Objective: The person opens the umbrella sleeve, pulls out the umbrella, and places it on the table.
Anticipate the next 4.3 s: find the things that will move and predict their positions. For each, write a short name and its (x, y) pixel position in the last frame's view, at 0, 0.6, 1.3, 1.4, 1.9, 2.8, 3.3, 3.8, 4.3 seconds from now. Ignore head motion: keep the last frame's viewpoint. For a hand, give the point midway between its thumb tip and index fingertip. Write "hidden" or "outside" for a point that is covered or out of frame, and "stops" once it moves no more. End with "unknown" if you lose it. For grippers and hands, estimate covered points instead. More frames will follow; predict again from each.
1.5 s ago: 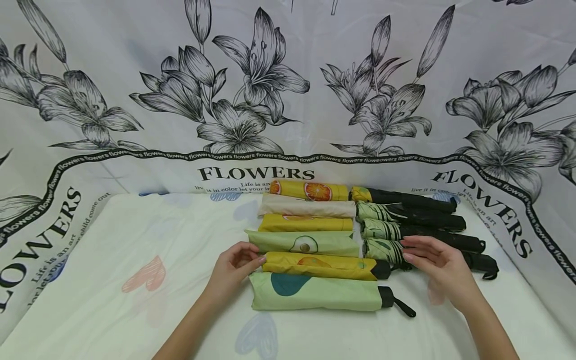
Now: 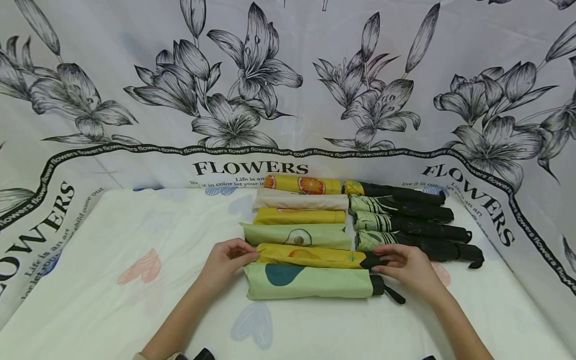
yellow mango-print umbrella sleeve: (311, 257) (310, 257) (310, 256) (310, 255) (307, 254) (308, 257) (309, 258) (309, 258) (297, 254)
black folded umbrella with yellow patterned tip: (371, 261) (370, 260) (382, 258) (383, 258) (383, 258) (390, 259) (394, 260) (396, 260) hidden
left hand: (250, 257) (251, 256) (250, 256) (249, 256) (246, 253) (245, 256) (247, 257) (247, 257) (233, 251)
right hand: (369, 264) (365, 263) (389, 258) (392, 258) (399, 257) (412, 261) (416, 261) (419, 261) unknown

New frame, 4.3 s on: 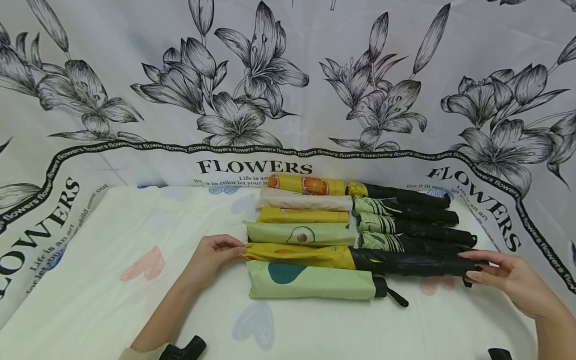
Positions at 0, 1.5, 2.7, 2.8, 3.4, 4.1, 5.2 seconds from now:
black folded umbrella with yellow-green tip: (380, 287) (380, 287) (380, 287) (380, 287) (380, 287) (382, 290) (409, 292)
left hand: (236, 251) (237, 252) (235, 263) (236, 268) (243, 271) stops

